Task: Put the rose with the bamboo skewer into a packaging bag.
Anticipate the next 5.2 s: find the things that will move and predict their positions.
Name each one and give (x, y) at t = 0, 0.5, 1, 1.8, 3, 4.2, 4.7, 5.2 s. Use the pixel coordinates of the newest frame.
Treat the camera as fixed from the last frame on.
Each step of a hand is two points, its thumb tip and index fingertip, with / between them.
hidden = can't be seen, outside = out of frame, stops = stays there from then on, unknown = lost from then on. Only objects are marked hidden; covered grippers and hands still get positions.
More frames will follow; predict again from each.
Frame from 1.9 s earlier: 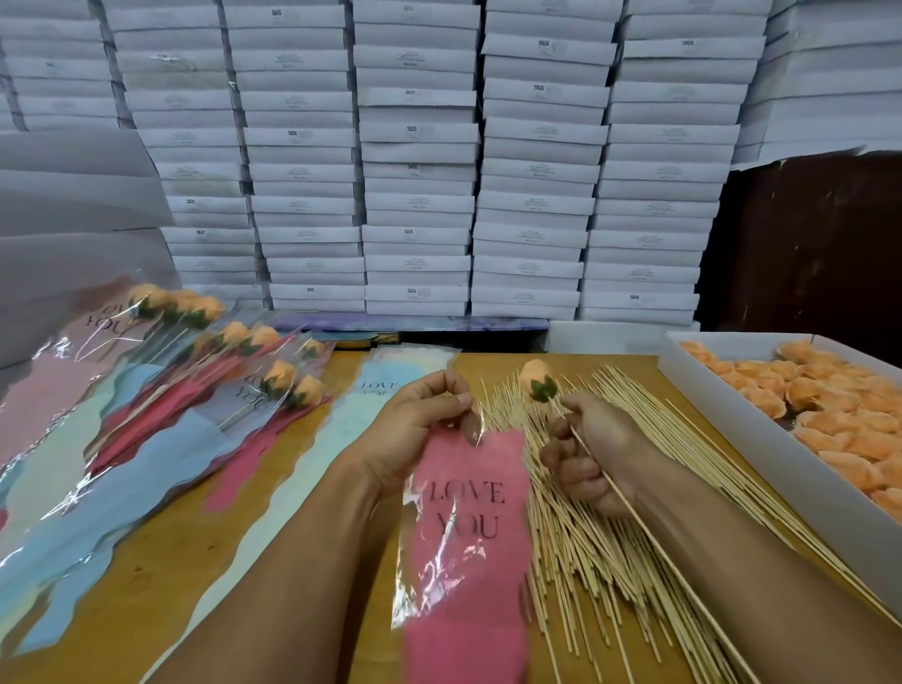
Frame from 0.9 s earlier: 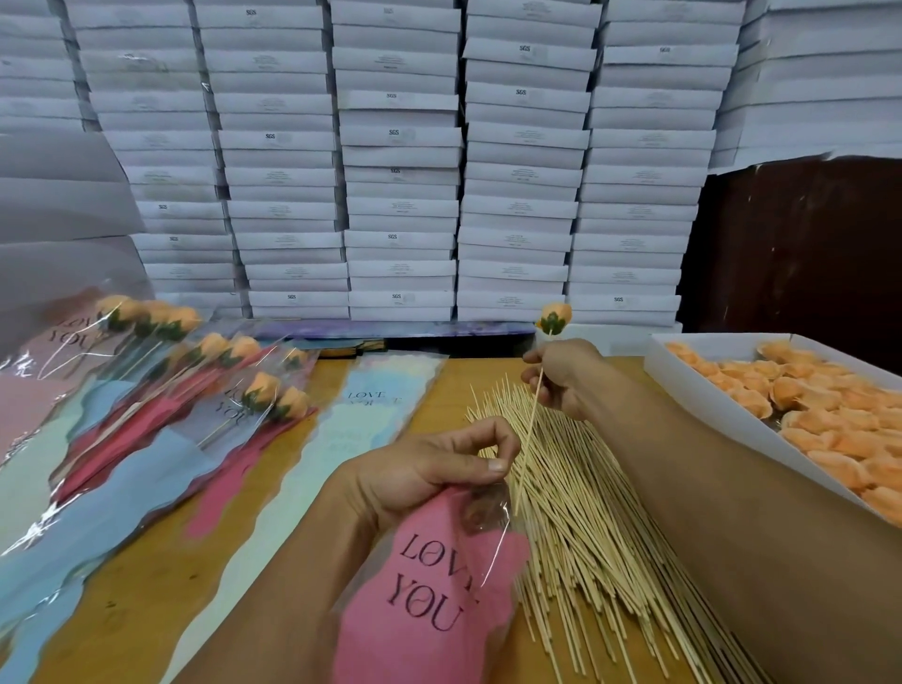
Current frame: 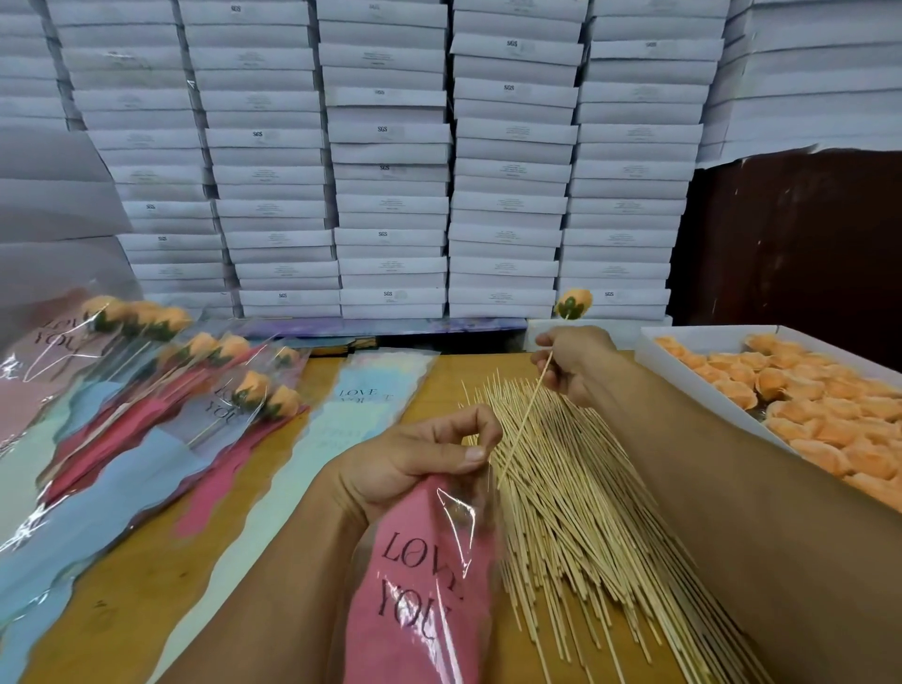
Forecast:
pink LOVE YOU packaging bag: (419, 621) (443, 613) (482, 610) (484, 645) (570, 623) (513, 584) (527, 539) (505, 494)
orange rose on a bamboo skewer: (572, 305) (563, 305) (503, 340) (505, 373) (481, 450) (433, 416) (451, 365) (540, 346)
left hand: (494, 458)/(487, 447) (501, 467)/(494, 456) (483, 416)/(476, 411) (499, 428)/(490, 426) (467, 390)/(461, 391) (389, 352)/(378, 355) (457, 368)/(403, 344) (511, 477)/(476, 462)
right hand: (553, 346)/(539, 344) (539, 343)/(526, 347) (486, 392)/(460, 399) (514, 371)/(505, 358) (480, 422)/(471, 408) (480, 533)/(500, 544) (480, 455)/(476, 465) (512, 407)/(510, 412)

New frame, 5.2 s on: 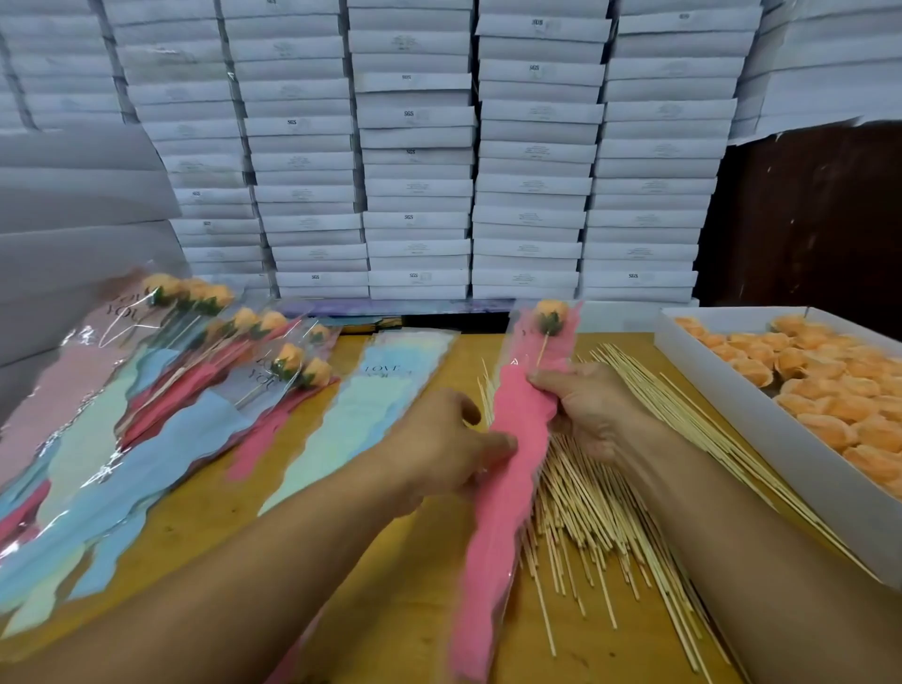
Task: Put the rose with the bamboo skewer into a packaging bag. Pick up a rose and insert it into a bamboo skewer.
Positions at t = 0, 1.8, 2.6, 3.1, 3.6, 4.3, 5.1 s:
pink LOVE YOU packaging bag: (513, 454) hidden (89, 359) stops
orange rose on a bamboo skewer: (550, 319) hidden (151, 277) stops
right hand: (524, 377)/(521, 382) (525, 372)/(512, 383) (528, 371)/(516, 380) (529, 372)/(518, 383) (532, 371)/(521, 383) (613, 343)/(619, 357) (793, 390)/(796, 369)

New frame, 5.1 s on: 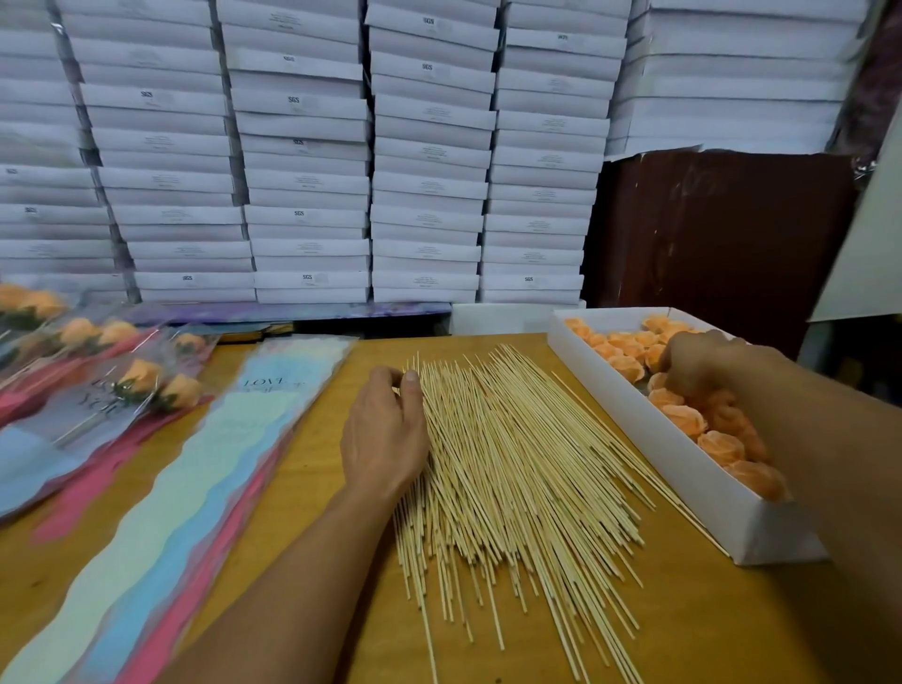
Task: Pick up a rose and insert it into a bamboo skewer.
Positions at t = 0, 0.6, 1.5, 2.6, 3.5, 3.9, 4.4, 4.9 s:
orange rose head: (662, 384) (569, 337) (401, 376) (382, 372) (361, 347) (355, 342) (355, 341) (354, 353)
bamboo skewer: hidden hidden hidden (520, 481) (490, 494) (479, 506) stops
left hand: (407, 368)/(407, 381) (433, 378)/(428, 371) (417, 375)/(409, 387) (382, 367)/(379, 353) (353, 341)/(376, 351) (357, 340)/(364, 338) (359, 340)/(364, 339) (354, 355)/(349, 343)
right hand: (661, 383)/(663, 363) (570, 332)/(576, 330) (442, 414)/(466, 426) (443, 384)/(433, 390) (405, 363)/(376, 350) (386, 383)/(365, 350) (383, 386)/(366, 356) (384, 390)/(364, 366)

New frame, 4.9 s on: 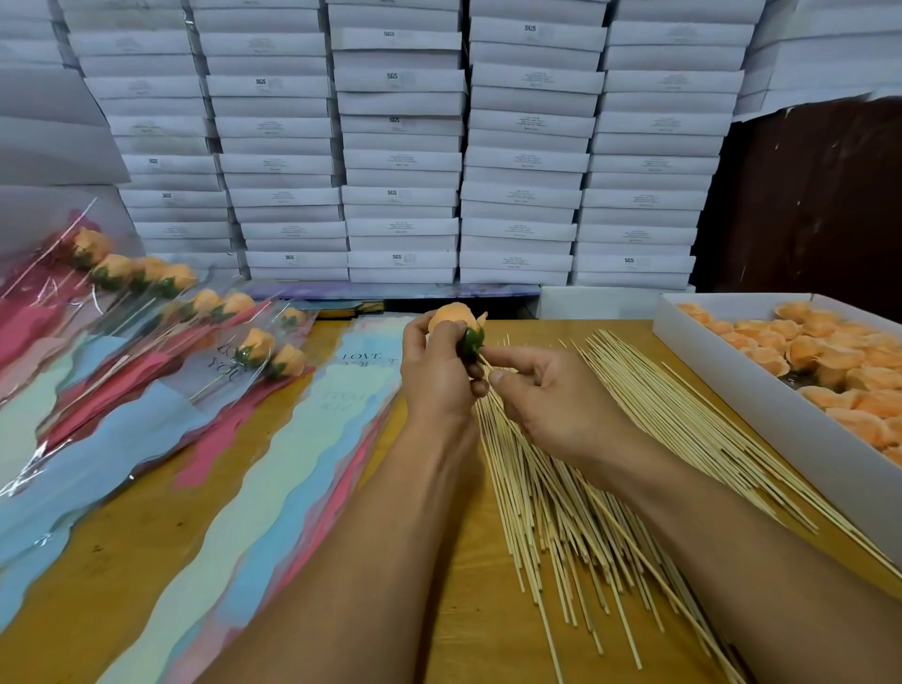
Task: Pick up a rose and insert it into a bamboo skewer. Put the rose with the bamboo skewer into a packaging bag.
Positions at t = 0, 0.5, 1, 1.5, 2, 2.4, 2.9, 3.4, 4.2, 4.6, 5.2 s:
orange rose head: (458, 329) (454, 342) (543, 316) (528, 324) (526, 328) (566, 299) (592, 304) (576, 293) (558, 310) (560, 311) (533, 337)
bamboo skewer: (598, 508) (594, 521) (610, 460) (599, 463) (598, 463) (601, 470) (606, 456) (610, 447) (619, 457) (610, 457) (618, 470)
pale green LOVE YOU packaging bag: (285, 465) (285, 465) (285, 465) (285, 474) (281, 475) (456, 525) (555, 515) (546, 520) (541, 537) (494, 527) (490, 559)
left hand: (457, 331)/(453, 319) (455, 351)/(451, 334) (521, 374)/(507, 366) (345, 397)/(341, 401) (342, 380)/(333, 415) (459, 374)/(468, 399) (474, 374)/(505, 373) (478, 389)/(511, 397) (486, 380)/(492, 392) (496, 389)/(490, 405) (462, 397)/(474, 368)
right hand: (490, 369)/(468, 343) (485, 380)/(462, 375) (563, 356)/(540, 356) (550, 364)/(529, 362) (548, 370)/(526, 366) (534, 344)/(546, 348) (563, 365)/(583, 359) (550, 354)/(564, 351) (529, 333)/(538, 352) (526, 391)/(545, 362) (522, 372)/(520, 389)

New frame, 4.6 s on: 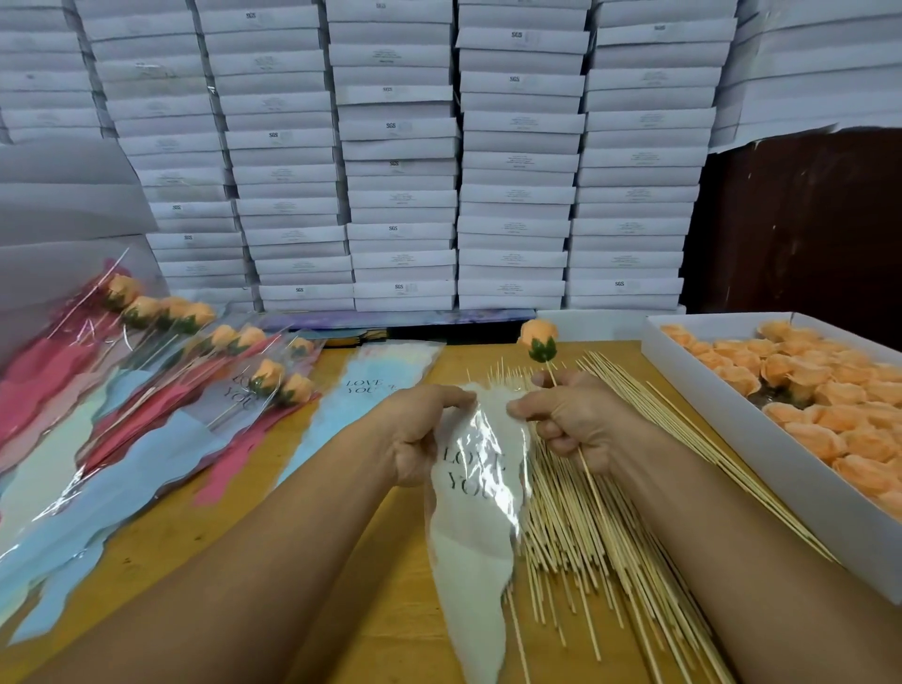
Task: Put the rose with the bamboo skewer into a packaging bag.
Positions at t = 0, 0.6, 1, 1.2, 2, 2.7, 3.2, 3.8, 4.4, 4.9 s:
orange rose head: (538, 338) (515, 363) (510, 366) (501, 373) (541, 310) (487, 313) (460, 338) (479, 386) (457, 451) (513, 385)
bamboo skewer: (588, 472) (595, 484) (600, 488) (608, 490) (527, 410) (491, 420) (474, 462) (478, 534) (455, 567) (476, 476)
pale green LOVE YOU packaging bag: (474, 536) (472, 566) (480, 560) (502, 569) (436, 590) (492, 569) (494, 564) (477, 590) (454, 591) (443, 538)
left hand: (480, 411)/(475, 426) (450, 419)/(460, 392) (448, 413)/(462, 406) (451, 413)/(470, 406) (477, 459)/(483, 449) (479, 432)/(482, 424) (463, 405)/(463, 401) (478, 424)/(479, 419) (458, 398)/(461, 392) (481, 411)/(498, 436)
right hand: (509, 413)/(527, 385) (505, 395)/(506, 410) (515, 419)/(505, 419) (526, 411)/(511, 417) (536, 344)/(524, 343) (484, 349)/(476, 356) (483, 355)/(463, 403) (479, 372)/(472, 366) (443, 384)/(443, 420) (511, 362)/(523, 348)

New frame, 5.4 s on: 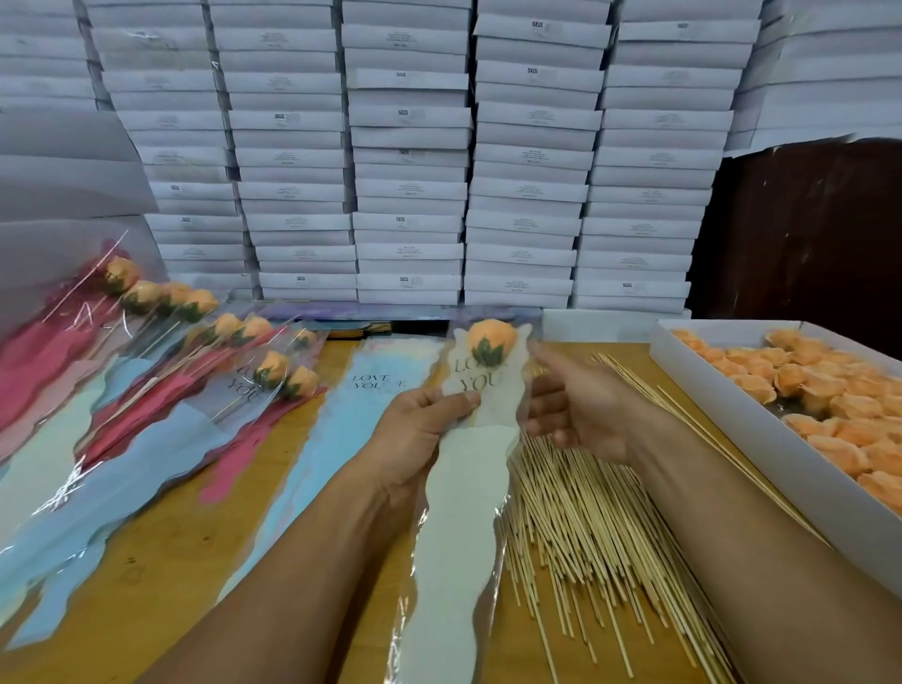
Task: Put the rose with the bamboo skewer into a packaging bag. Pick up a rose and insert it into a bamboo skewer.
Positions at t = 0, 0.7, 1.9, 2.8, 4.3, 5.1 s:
orange rose head: (490, 343) (440, 342) (280, 162) (102, 258) (160, 272) (160, 272)
bamboo skewer: (475, 430) (452, 426) (229, 259) (53, 335) hidden hidden
pale green LOVE YOU packaging bag: (462, 501) (472, 516) (120, 361) outside (99, 317) hidden
left hand: (480, 403)/(488, 413) (440, 373)/(435, 404) (145, 335)/(159, 278) (59, 389)/(23, 404) (532, 387)/(522, 389) (539, 391)/(531, 391)
right hand: (519, 349)/(515, 398) (444, 468)/(445, 464) (463, 395)/(454, 421) (464, 412)/(454, 433) (539, 391)/(534, 406) (766, 414)/(796, 405)

